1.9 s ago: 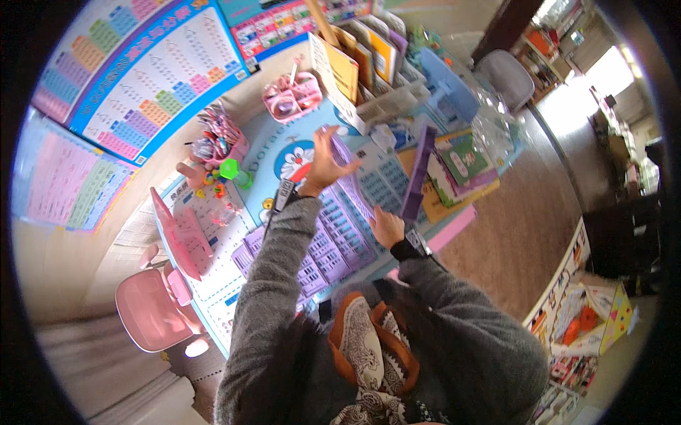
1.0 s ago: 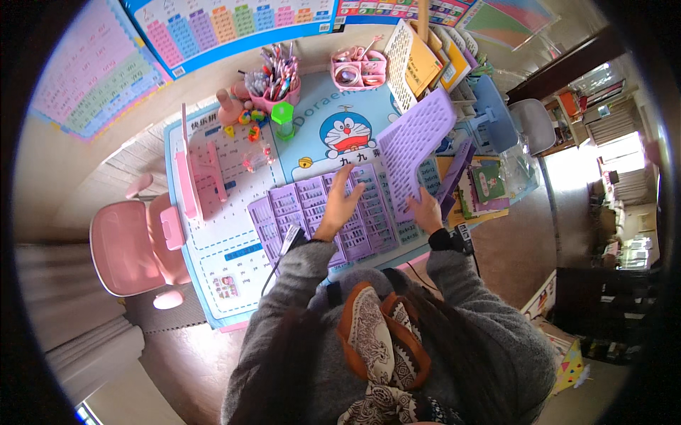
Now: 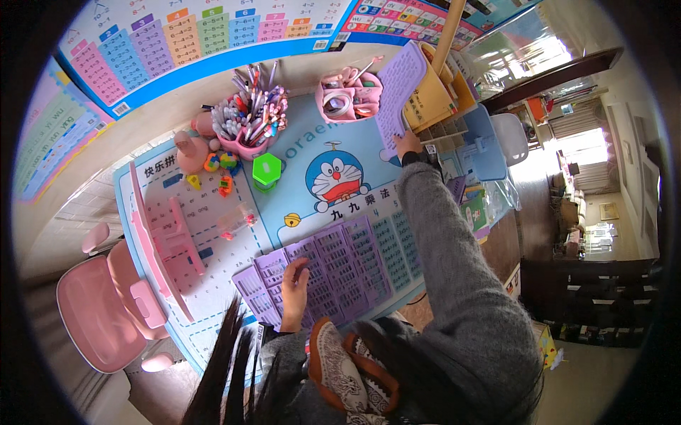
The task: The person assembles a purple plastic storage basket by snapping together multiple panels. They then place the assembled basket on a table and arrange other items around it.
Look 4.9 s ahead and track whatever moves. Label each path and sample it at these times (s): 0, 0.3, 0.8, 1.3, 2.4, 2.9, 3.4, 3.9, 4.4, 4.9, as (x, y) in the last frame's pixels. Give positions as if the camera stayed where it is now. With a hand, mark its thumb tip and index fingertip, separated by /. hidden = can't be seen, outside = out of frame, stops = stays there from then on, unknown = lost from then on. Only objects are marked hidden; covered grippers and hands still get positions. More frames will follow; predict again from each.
purple perforated L-shaped panel stack: (397, 90) (396, 89) (397, 89) (403, 121) (404, 130) (412, 144) stops
purple slatted four-column panel: (325, 274) (325, 274) (325, 274) (325, 274) (325, 274) (316, 263) (297, 260) (255, 308) (316, 265) (326, 249)
purple slatted grid panel: (253, 292) (253, 292) (253, 292) (253, 292) (253, 292) (253, 292) (253, 292) (298, 277) (285, 312) (247, 323)
left hand: (306, 271)/(305, 261) (304, 271)/(303, 260) (301, 269)/(303, 261) (297, 274)/(298, 264) (269, 305)/(268, 295) (268, 306)/(256, 298) (240, 326)/(240, 313) (223, 374)/(221, 367) (262, 323)/(264, 308) (253, 345)/(234, 327)
right hand: (392, 137)/(404, 135) (393, 138)/(409, 137) (402, 141)/(409, 146) (403, 174)/(404, 176) (403, 177)/(415, 168) (376, 244)/(384, 225) (390, 249)/(382, 229) (339, 256)/(345, 235) (388, 242)/(378, 237) (387, 242)/(382, 237)

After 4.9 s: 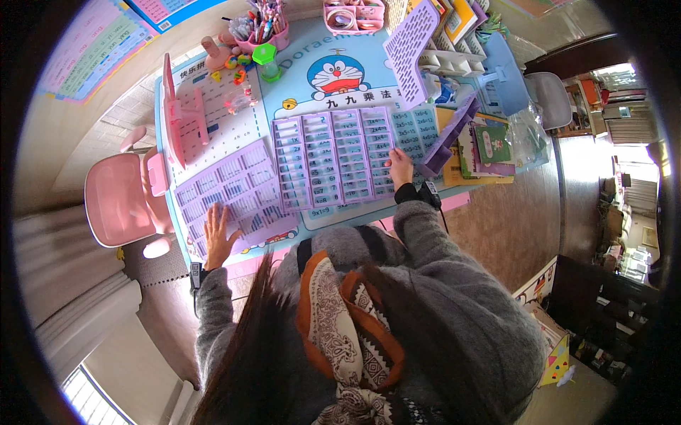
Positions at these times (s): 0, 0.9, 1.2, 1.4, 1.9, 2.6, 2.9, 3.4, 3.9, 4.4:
purple perforated L-shaped panel stack: (408, 45) (408, 45) (409, 47) (410, 47) (405, 51) (396, 63) stops
purple perforated L-shaped panel: hidden hidden hidden hidden hidden (413, 43) (412, 44) (432, 28) (455, 88) (445, 128)
purple slatted four-column panel: (334, 156) (337, 156) (337, 156) (337, 157) (337, 157) (337, 157) (337, 157) (316, 138) (335, 155) (324, 143)
left hand: (239, 232)/(225, 207) (319, 209)/(316, 182) (314, 207)/(308, 182) (296, 205)/(289, 187) (284, 207)/(281, 195) (284, 197)/(284, 190) (292, 196)/(285, 196) (254, 129)/(256, 122) (349, 117)/(353, 96) (334, 186)/(343, 169)
right hand: (391, 150)/(390, 148) (457, 72)/(461, 69) (408, 75)/(425, 68) (413, 75)/(424, 73) (416, 70)/(423, 68) (420, 63)/(426, 61) (419, 62)/(426, 60) (436, 60)/(440, 59) (450, 131)/(450, 127) (429, 169)/(435, 160)

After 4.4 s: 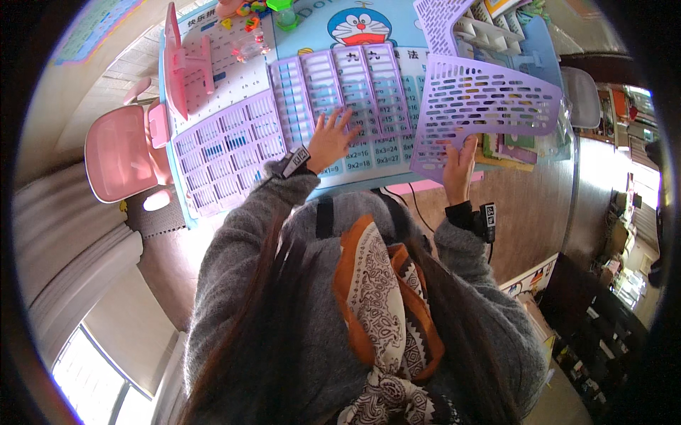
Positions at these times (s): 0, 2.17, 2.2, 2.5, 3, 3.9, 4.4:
purple perforated L-shaped panel: (476, 101) (441, 137) (440, 136) (460, 132) (496, 127) (457, 136) (452, 154)
purple slatted four-column panel: (340, 98) (342, 89) (341, 88) (344, 88) (331, 51) (357, 85) (348, 97)
left hand: (347, 144)/(358, 127) (358, 141)/(353, 115) (356, 141)/(354, 116) (351, 130)/(355, 116) (289, 96)/(293, 90) (363, 136)/(366, 111) (369, 144)/(365, 117)
right hand: (452, 141)/(459, 133) (424, 186)/(432, 179) (424, 187)/(433, 181) (438, 179)/(450, 170) (460, 168)/(464, 165) (435, 180)/(447, 170) (433, 202)/(444, 190)

